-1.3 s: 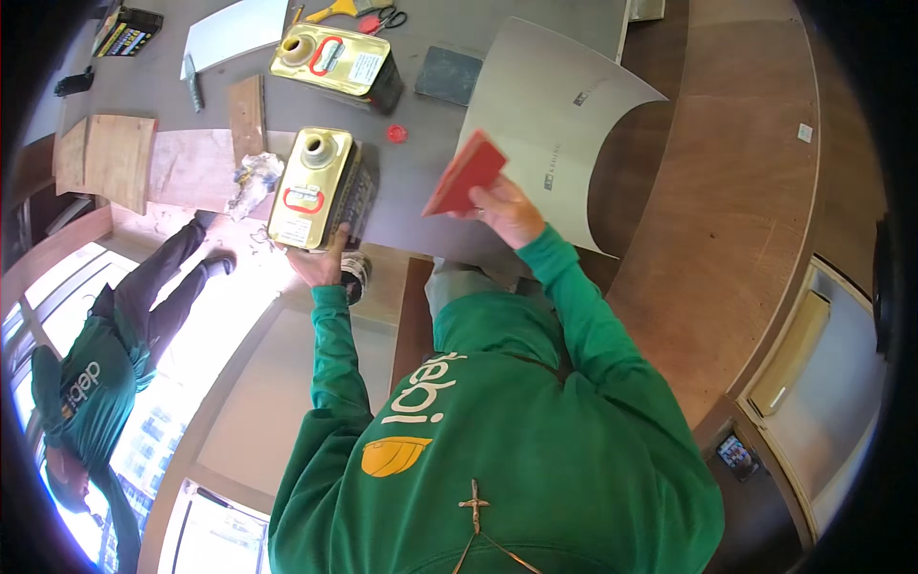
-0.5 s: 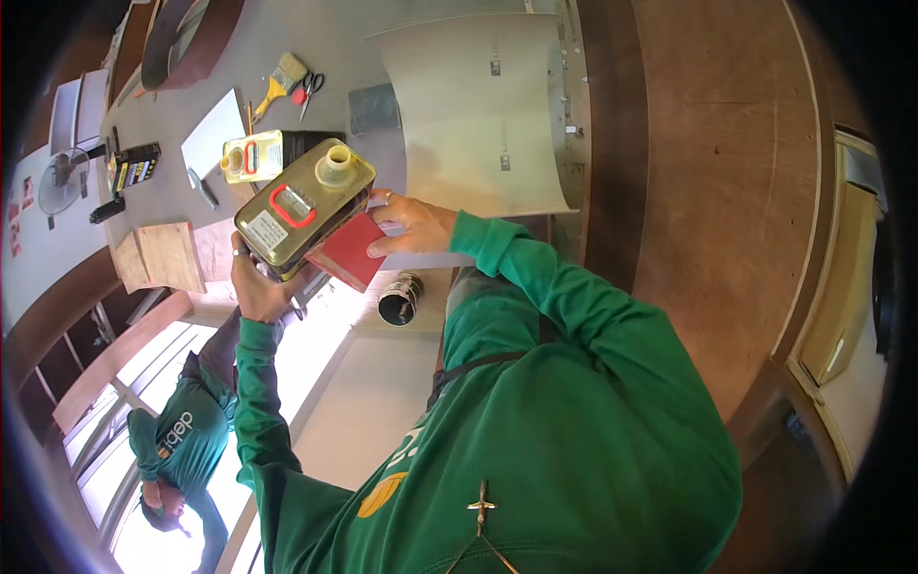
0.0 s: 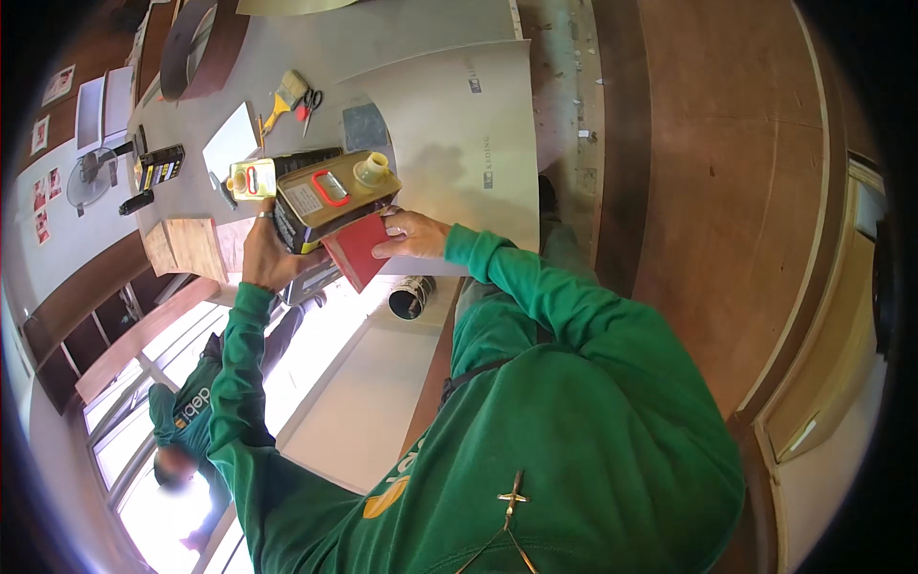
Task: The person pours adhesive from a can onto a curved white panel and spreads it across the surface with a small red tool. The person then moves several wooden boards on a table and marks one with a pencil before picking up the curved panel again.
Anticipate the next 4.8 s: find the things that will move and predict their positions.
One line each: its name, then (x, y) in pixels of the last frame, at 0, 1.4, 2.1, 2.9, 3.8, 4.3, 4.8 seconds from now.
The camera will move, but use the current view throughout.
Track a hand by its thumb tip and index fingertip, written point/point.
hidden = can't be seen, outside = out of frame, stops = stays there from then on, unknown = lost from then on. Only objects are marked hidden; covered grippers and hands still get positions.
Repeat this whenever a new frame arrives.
black and gold adhesive can: (336, 199) (361, 190) (354, 201) (349, 197) (298, 247) (274, 261) (298, 250)
small red spreader: (359, 250) (390, 244) (382, 249) (490, 107) (464, 160) (468, 166) (471, 149)
left hand: (328, 249)/(294, 194) (345, 244)/(312, 185) (339, 259)/(307, 198) (345, 251)/(308, 204) (330, 270)/(293, 257) (302, 263)/(285, 280) (341, 245)/(317, 262)
right hand: (377, 257)/(368, 238) (409, 245)/(416, 238) (403, 253)/(391, 241) (502, 110)/(495, 104) (481, 162)/(470, 155) (480, 169)/(470, 164) (478, 153)/(470, 150)

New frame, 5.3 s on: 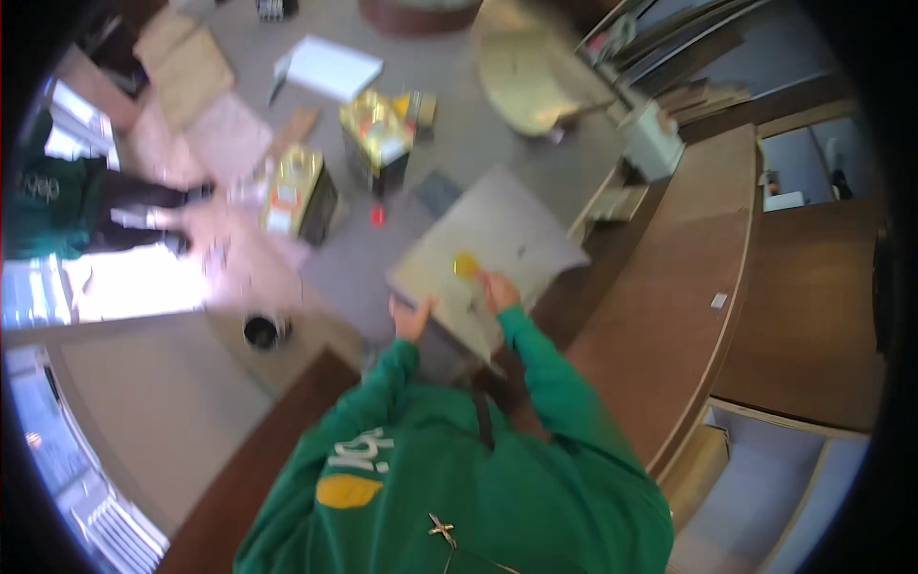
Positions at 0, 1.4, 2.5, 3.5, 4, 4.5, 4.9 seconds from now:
small red spreader: (483, 280) (454, 252) (442, 249) (431, 277) (426, 263) (417, 275) (429, 260)
curved white panel: (485, 258) (464, 267) (454, 279) stops
left hand: (432, 302)/(395, 292) (420, 338)/(406, 321) (409, 352)/(400, 334) stops
right hand: (482, 280)/(482, 278) (463, 259)/(458, 251) (447, 256)/(445, 246) (434, 283)/(438, 274) (432, 268)/(437, 262) (423, 280)/(426, 273) (433, 270)/(433, 260)

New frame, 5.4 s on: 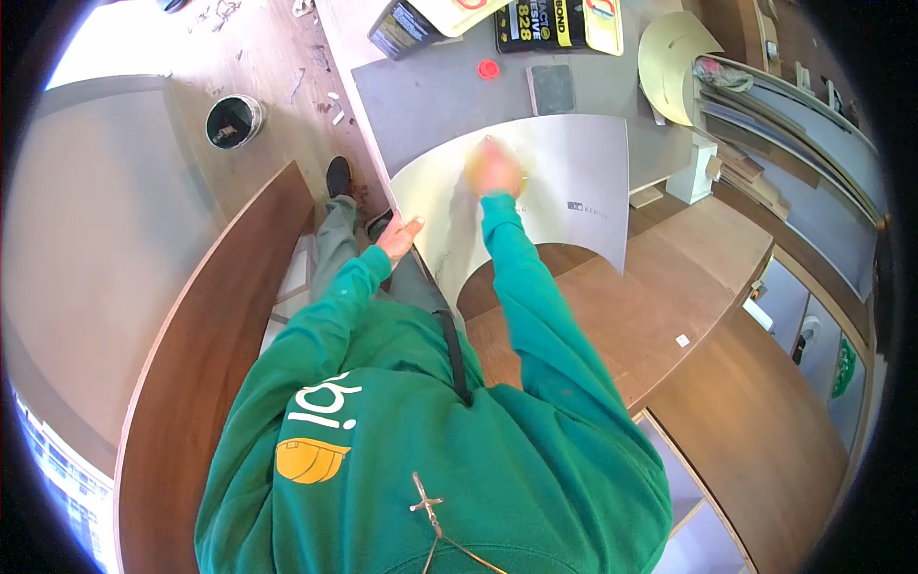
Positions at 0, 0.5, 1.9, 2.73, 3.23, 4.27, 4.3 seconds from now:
small red spreader: (491, 149) (490, 151) (469, 163) (474, 166) (463, 156) (461, 151) (456, 151)
left hand: (423, 220)/(417, 201) (421, 220)/(416, 199) (418, 220)/(417, 200) (420, 215)/(419, 197) (422, 214)/(423, 198) (433, 204)/(437, 188) (433, 204)/(437, 189)
right hand: (491, 164)/(495, 157) (487, 160)/(493, 156) (478, 174)/(482, 168) (470, 178)/(471, 166) (463, 165)/(470, 157) (463, 160)/(467, 154) (458, 159)/(462, 152)

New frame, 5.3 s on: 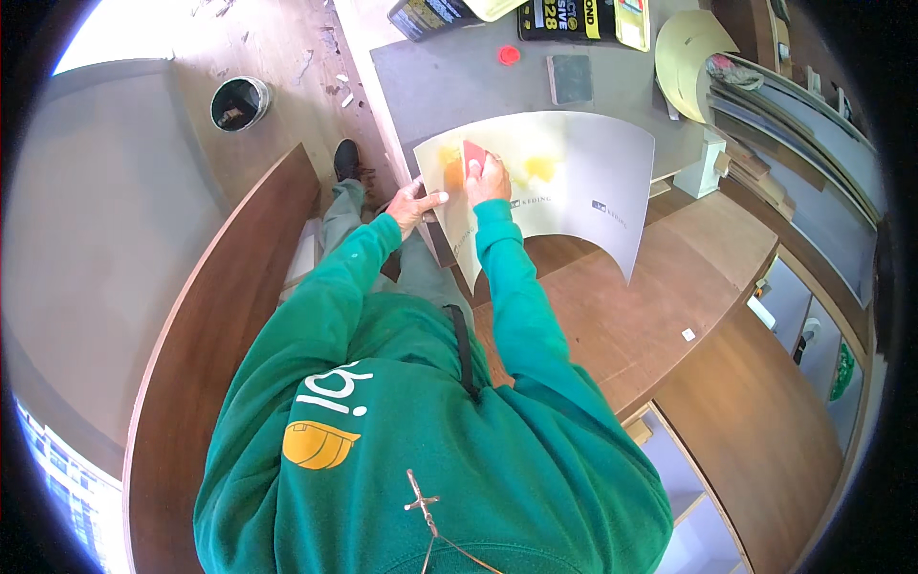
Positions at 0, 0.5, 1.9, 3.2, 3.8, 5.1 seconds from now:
small red spreader: (473, 155) (467, 164) (410, 164) (548, 147) (479, 161) (570, 179)
left hand: (445, 197)/(443, 179) (440, 188)/(426, 174) (435, 211)/(436, 194) (447, 214)/(442, 198) (446, 230)/(443, 215) (467, 244)/(465, 223)
right hand: (473, 163)/(479, 155) (468, 173)/(470, 157) (412, 174)/(412, 158) (550, 156)/(551, 147) (485, 172)/(486, 163) (565, 186)/(568, 172)

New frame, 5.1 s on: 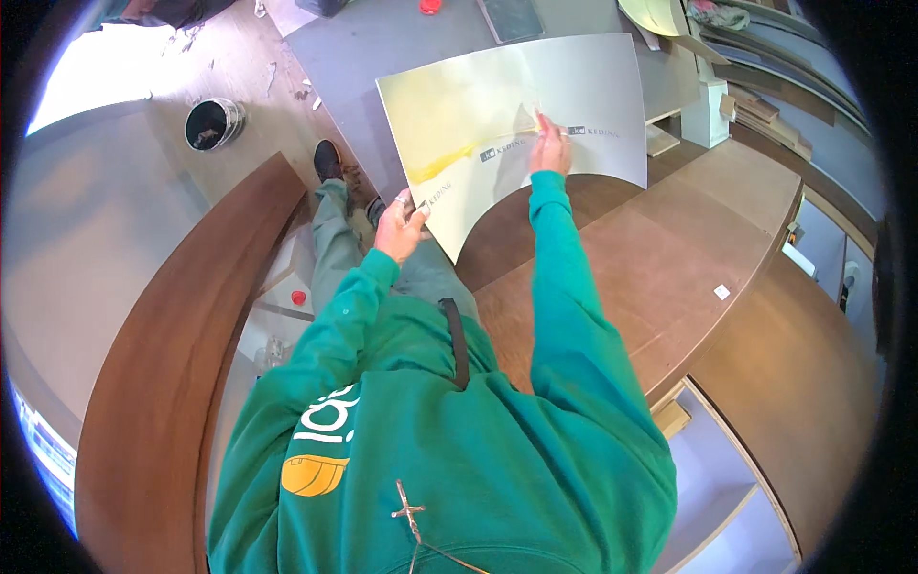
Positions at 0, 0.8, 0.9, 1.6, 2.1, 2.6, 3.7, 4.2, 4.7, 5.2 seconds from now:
small red spreader: (542, 123) (512, 125) (502, 128) (432, 163) (410, 183) (541, 132) (522, 167) (534, 190) (526, 150) (499, 199)
curved white panel: (509, 118) (500, 117) (503, 116) (476, 129) (504, 119) (498, 121) (509, 129) (510, 126) (508, 122) (502, 124)
left hand: (427, 211)/(424, 189) (415, 208)/(411, 191) (412, 211)/(403, 196) (433, 229)/(426, 203) (429, 229)/(427, 208) (423, 221)/(423, 207) (433, 230)/(438, 209) stops
right hand: (538, 133)/(538, 117) (516, 138)/(514, 126) (506, 141)/(505, 129) (439, 169)/(439, 158) (420, 182)/(415, 172) (535, 142)/(536, 126) (534, 180)/(522, 165) (543, 204)/(537, 188) (533, 161)/(524, 145) (509, 209)/(499, 194)

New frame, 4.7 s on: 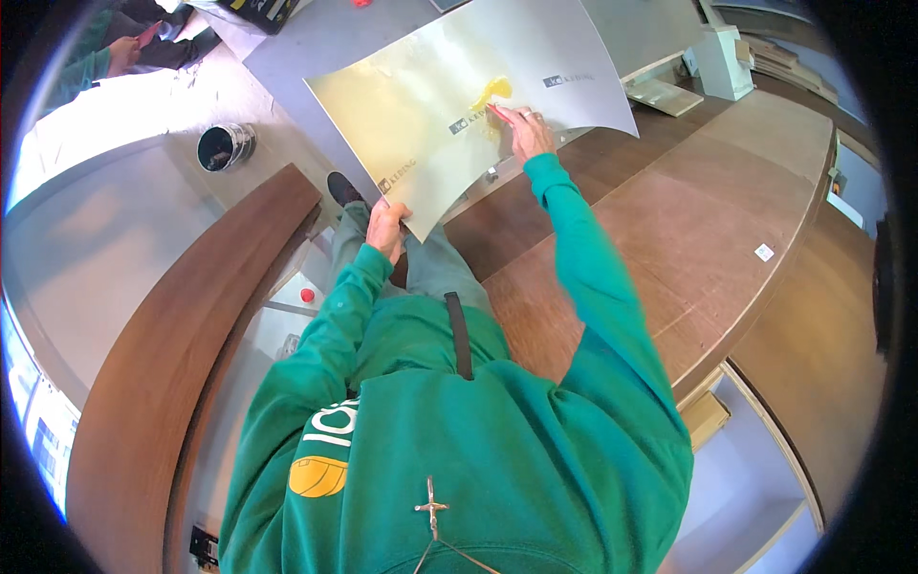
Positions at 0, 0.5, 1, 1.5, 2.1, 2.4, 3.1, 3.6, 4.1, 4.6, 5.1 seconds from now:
small red spreader: (503, 115) (483, 171) (485, 159) (451, 159) (488, 150) (479, 189) (459, 178) (478, 183) (493, 209) (496, 156) (498, 148)
left hand: (408, 211)/(412, 190) (410, 209)/(415, 188) (424, 218)/(422, 195) (430, 214)/(427, 188) (431, 218)/(431, 193) (431, 214)/(431, 189) (429, 215)/(429, 189) (433, 212)/(434, 187) (434, 223)/(433, 191) (437, 186)/(437, 161) (439, 190)/(439, 162)
right hand: (514, 125)/(500, 109) (497, 181)/(482, 166) (491, 165)/(481, 151) (462, 169)/(451, 155) (503, 158)/(492, 144) (493, 197)/(481, 183) (469, 183)/(470, 175) (485, 189)/(481, 177) (507, 230)/(500, 211) (500, 166)/(495, 145) (503, 151)/(493, 138)

